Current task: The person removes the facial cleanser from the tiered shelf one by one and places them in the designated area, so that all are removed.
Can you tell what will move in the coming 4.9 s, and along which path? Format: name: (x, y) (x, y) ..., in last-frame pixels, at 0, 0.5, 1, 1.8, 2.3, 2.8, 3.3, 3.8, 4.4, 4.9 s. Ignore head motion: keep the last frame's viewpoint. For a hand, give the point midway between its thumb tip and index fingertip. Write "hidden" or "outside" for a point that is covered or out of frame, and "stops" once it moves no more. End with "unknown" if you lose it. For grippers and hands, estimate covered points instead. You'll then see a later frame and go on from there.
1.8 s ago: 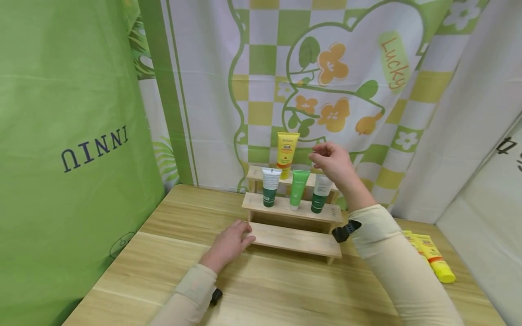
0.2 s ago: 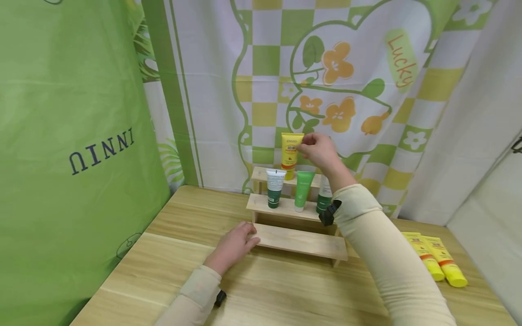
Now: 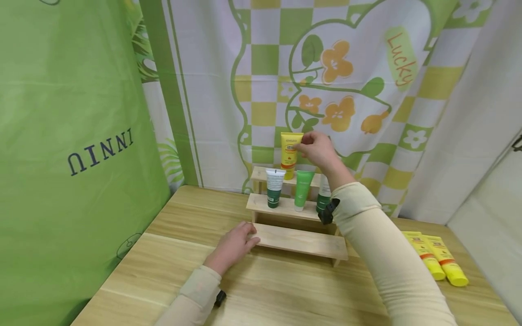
yellow cleanser tube: (290, 155) (288, 155) (286, 155) (294, 154) (303, 151) (320, 150) (337, 152) (350, 158) (365, 165) (373, 175)
right hand: (300, 143) (297, 146) (293, 147) (300, 141) (312, 139) (328, 137) (347, 140) (360, 146) (375, 152) (382, 161)

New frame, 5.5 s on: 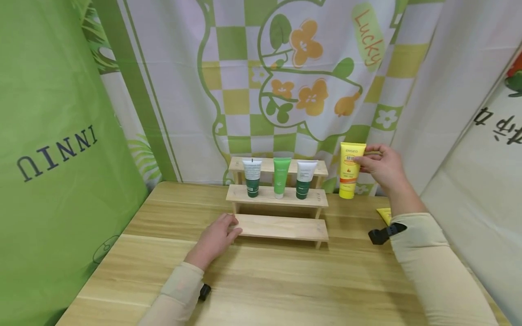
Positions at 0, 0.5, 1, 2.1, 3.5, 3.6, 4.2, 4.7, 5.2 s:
yellow cleanser tube: (350, 169) (352, 182) (357, 194) (358, 210) (370, 220) (372, 220) (378, 222) stops
right hand: (360, 154) (362, 166) (365, 177) (364, 193) (372, 202) (373, 202) (378, 202) (376, 195) (358, 194)

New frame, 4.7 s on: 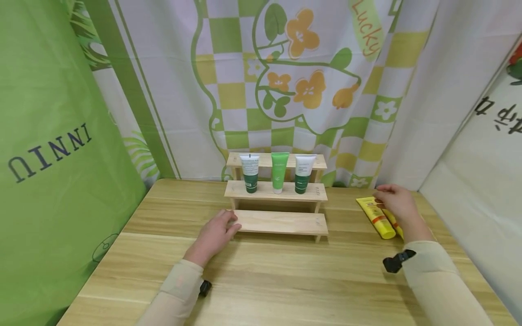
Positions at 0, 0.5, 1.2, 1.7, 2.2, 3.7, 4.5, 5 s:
white and dark green tube: (303, 174) (303, 174) (303, 174) (303, 174) (303, 174) (306, 175) (322, 177) (337, 179)
right hand: (376, 189) (357, 188) (327, 177) (313, 172) (311, 171) (312, 171) (329, 174) (344, 176)

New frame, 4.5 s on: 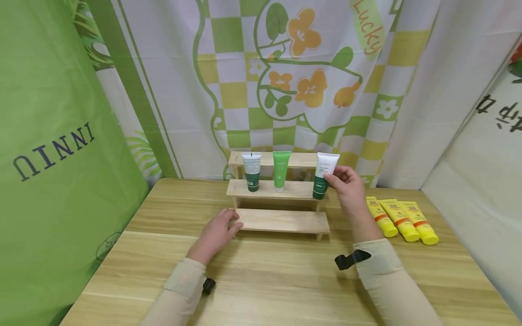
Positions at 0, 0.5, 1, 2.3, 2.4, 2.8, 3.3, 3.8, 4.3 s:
white and dark green tube: (324, 176) (338, 178) (355, 188) (416, 232) (419, 237) (427, 255) (432, 269) (436, 272) (437, 273)
right hand: (330, 172) (345, 174) (360, 183) (421, 225) (423, 229) (429, 246) (434, 258) (435, 259) (438, 255)

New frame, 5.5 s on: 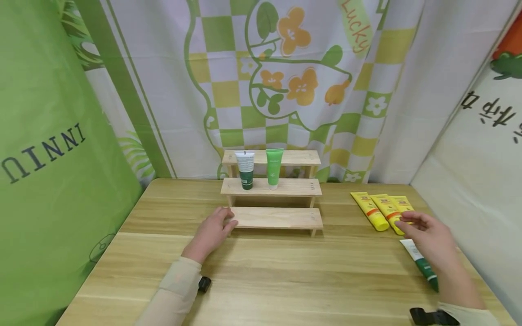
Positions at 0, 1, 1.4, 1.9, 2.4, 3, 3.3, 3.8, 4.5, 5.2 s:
light green tube: (274, 168) (274, 168) (274, 168) (274, 168) (274, 169) (273, 169) (273, 169) (275, 168) (305, 164) (338, 167)
right hand: (398, 217) (334, 186) (306, 176) (288, 170) (282, 164) (280, 164) (280, 164) (282, 163) (313, 157) (345, 159)

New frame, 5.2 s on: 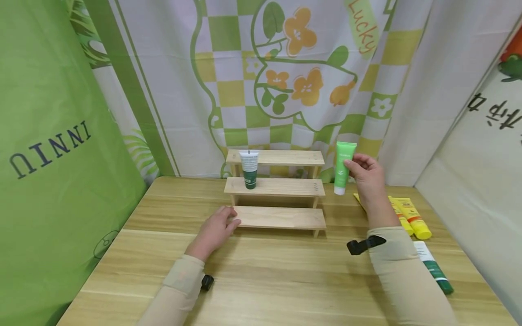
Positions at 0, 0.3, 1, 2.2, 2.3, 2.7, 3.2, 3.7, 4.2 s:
light green tube: (343, 168) (348, 179) (348, 204) (346, 212) stops
right hand: (350, 160) (353, 170) (350, 193) (349, 198) (350, 198) (351, 195) (349, 180) (317, 172) (270, 170)

